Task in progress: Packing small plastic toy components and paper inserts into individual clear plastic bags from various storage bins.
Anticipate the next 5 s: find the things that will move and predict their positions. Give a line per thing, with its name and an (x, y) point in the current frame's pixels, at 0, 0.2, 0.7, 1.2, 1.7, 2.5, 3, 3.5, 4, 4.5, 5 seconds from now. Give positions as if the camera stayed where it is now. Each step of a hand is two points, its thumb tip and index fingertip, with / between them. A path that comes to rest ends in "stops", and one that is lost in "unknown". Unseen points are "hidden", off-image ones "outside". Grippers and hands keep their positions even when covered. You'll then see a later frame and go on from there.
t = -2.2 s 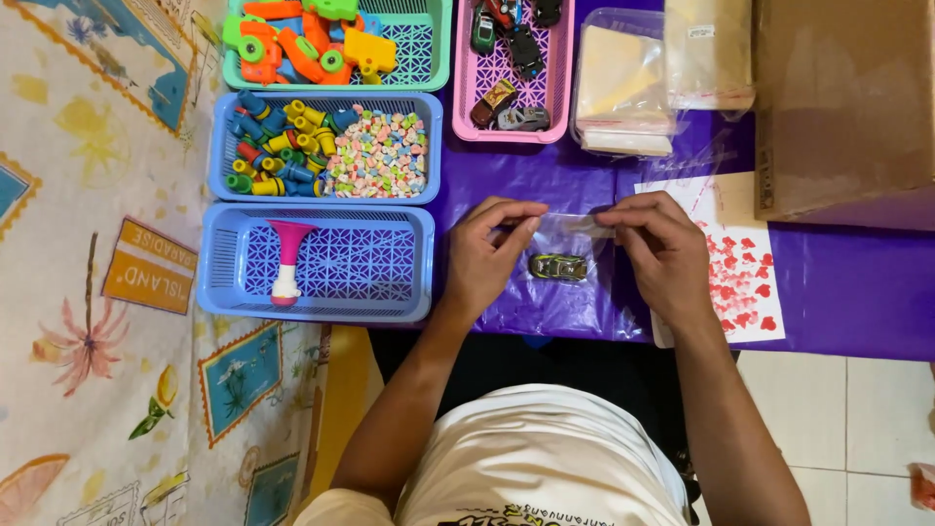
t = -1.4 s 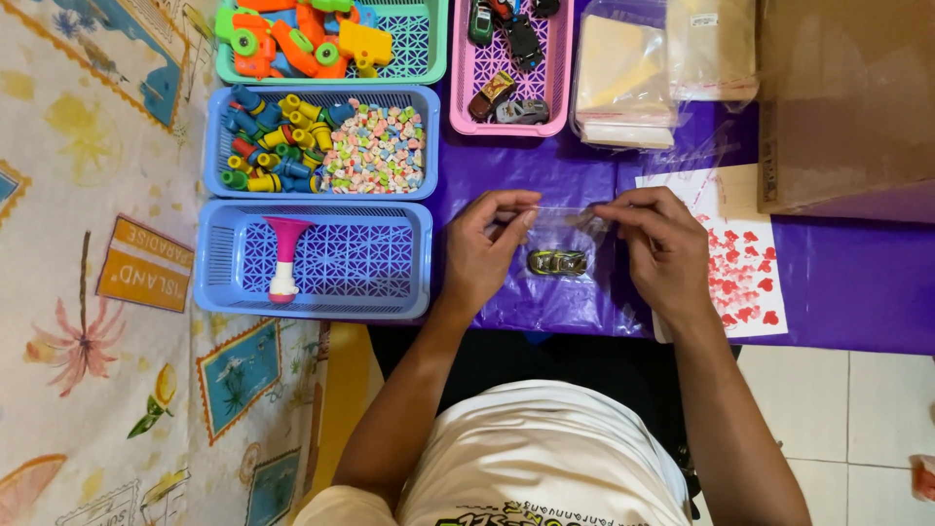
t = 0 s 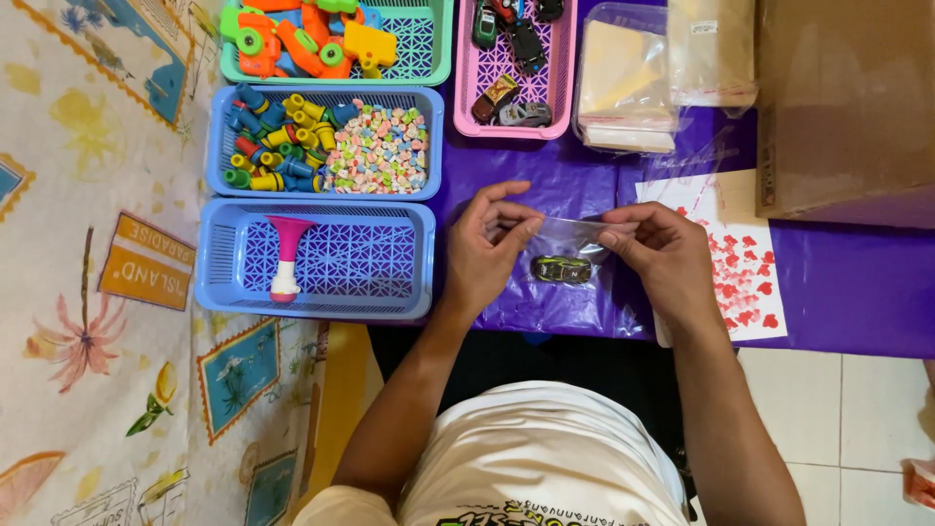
clear plastic bag with a dark green toy car: (562, 262) (566, 265) (561, 268) (574, 274) (575, 280) (578, 283) (573, 283) stops
left hand: (538, 220)/(525, 184) (566, 252)/(538, 188) (572, 248)/(556, 179) (577, 253)/(565, 200) (569, 256)/(557, 202) (570, 253)/(565, 212) (557, 248)/(556, 210) (553, 245)/(551, 202) stops
right hand: (596, 237)/(605, 214) (596, 242)/(605, 215) (592, 247)/(603, 219) (603, 250)/(616, 223) (594, 261)/(611, 214) (595, 260)/(610, 233) (601, 263)/(610, 236) (614, 264)/(609, 233) stops

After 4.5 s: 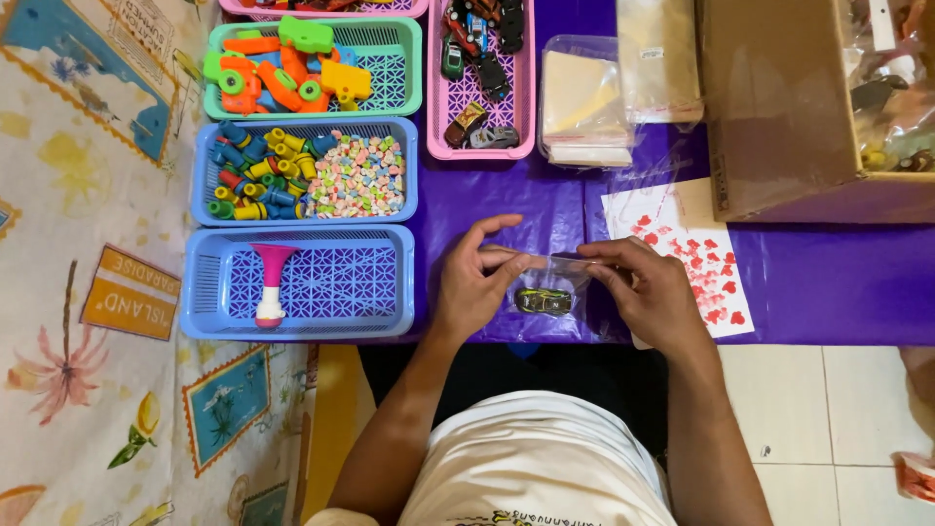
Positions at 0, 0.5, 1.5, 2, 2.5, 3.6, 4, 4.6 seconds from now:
clear plastic bag with a dark green toy car: (545, 294) (545, 294) (599, 261) hidden hidden hidden hidden hidden
left hand: (525, 258)/(519, 216) (525, 256)/(519, 214) (543, 259)/(546, 228) (537, 267)/(550, 244) (524, 259)/(532, 236) (569, 142)/(583, 104) (574, 122)/(579, 123) (574, 130)/(576, 123)
right hand: (588, 273)/(580, 251) (591, 272)/(581, 248) (605, 285)/(621, 257) outside (591, 230)/(569, 209) (604, 148)/(605, 146) (614, 144)/(606, 131) (613, 124)/(610, 115)

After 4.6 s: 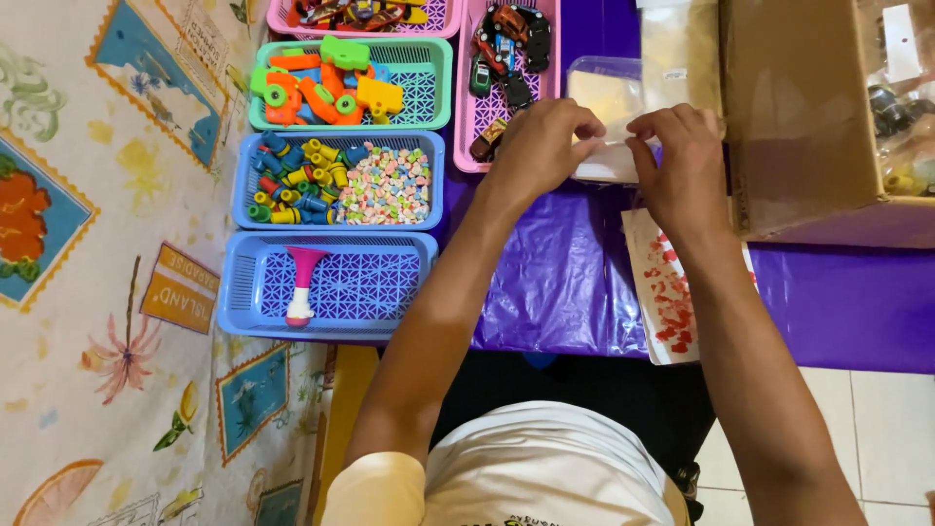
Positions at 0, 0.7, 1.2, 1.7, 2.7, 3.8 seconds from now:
empty clear plastic bag: hidden hidden (608, 135) (606, 125) (602, 123) (557, 249)
left hand: (597, 147)/(599, 140) (602, 156)/(605, 154) (590, 160)/(596, 154) (598, 133)/(603, 127) (595, 122)/(601, 118) (547, 272)/(543, 227)
right hand: (635, 142)/(633, 133) (634, 163)/(633, 157) (635, 170)/(633, 164) (614, 167)/(621, 157) (612, 165)/(610, 155) (571, 277)/(575, 246)

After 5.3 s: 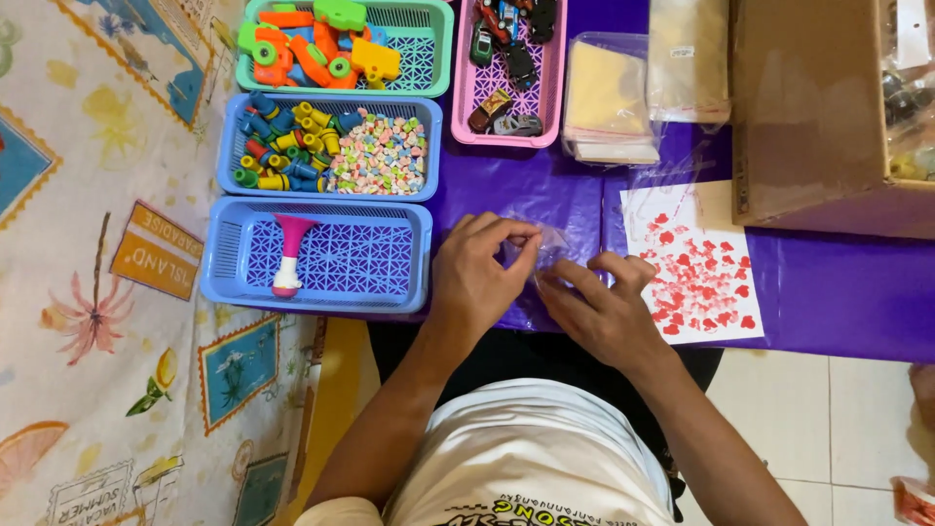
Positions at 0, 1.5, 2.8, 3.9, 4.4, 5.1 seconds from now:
empty clear plastic bag: (535, 251) (539, 237) (526, 224) stops
yellow toy camera with a red lens: (374, 60) (374, 60) (374, 60) (369, 44) (350, 59) (391, 52)
left hand: (538, 241)/(537, 232) (535, 233)/(533, 228) (455, 223)/(443, 200) (384, 184)/(384, 161) (382, 181)/(383, 161) (382, 175)/(382, 162)
right hand: (551, 290)/(542, 288) (545, 282)/(541, 267) (542, 232)/(548, 231) (355, 49)/(359, 25) (336, 59)/(339, 51) (393, 76)/(375, 42)

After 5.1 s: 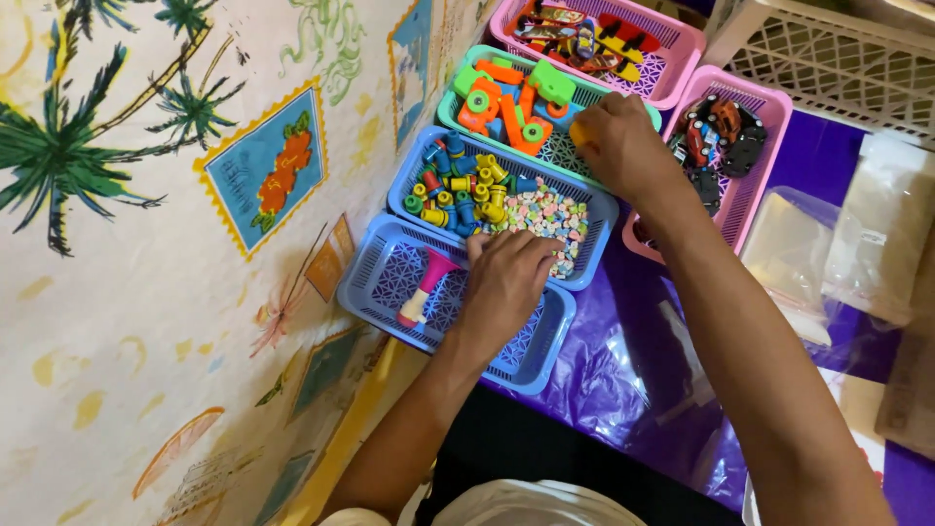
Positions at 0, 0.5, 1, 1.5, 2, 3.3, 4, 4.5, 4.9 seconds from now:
yellow toy camera with a red lens: (583, 133) (625, 250) (706, 404) (725, 450) (731, 451) (738, 461) (760, 466) (750, 475) (747, 474)
left hand: (554, 258)/(559, 246) (575, 290)/(584, 243) (713, 459)/(726, 389) (733, 474)/(734, 385) (713, 467)/(703, 386) (721, 471)/(724, 421) (763, 488)/(781, 453) (747, 511)/(784, 467) (748, 513)/(778, 465)
right hand: (580, 157)/(578, 123) (662, 265)/(656, 223) (738, 434)/(754, 392) (780, 463)/(762, 410) (730, 485)/(762, 454) (732, 490)/(766, 463) (755, 481)/(783, 444) (747, 490)/(770, 448) (747, 493)/(770, 448)

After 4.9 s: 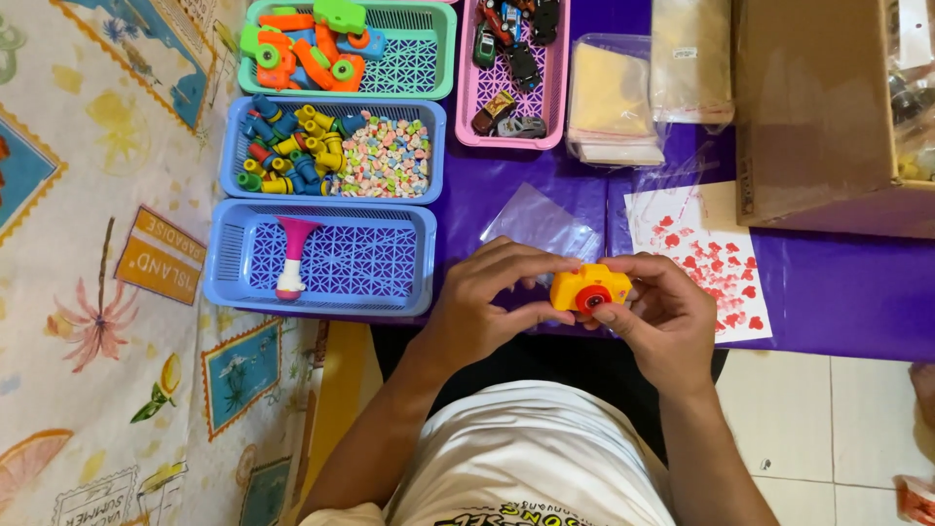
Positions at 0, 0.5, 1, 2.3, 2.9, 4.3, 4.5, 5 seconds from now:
yellow toy camera with a red lens: (590, 289) (588, 294) (585, 294) (580, 278) (574, 272) (597, 303) stops
left hand: (579, 316)/(579, 261) (576, 320)/(580, 267) (571, 322)/(573, 267) (560, 283)/(556, 256) (553, 277)/(543, 256) (599, 322)/(596, 292) (608, 329)/(603, 296) (606, 313)/(605, 294)
right hand: (600, 307)/(611, 262) (594, 309)/(608, 265) (590, 314)/(605, 265) (608, 271)/(609, 247) (593, 278)/(600, 240) (598, 314)/(610, 294) (618, 318)/(623, 297) (605, 321)/(620, 296)

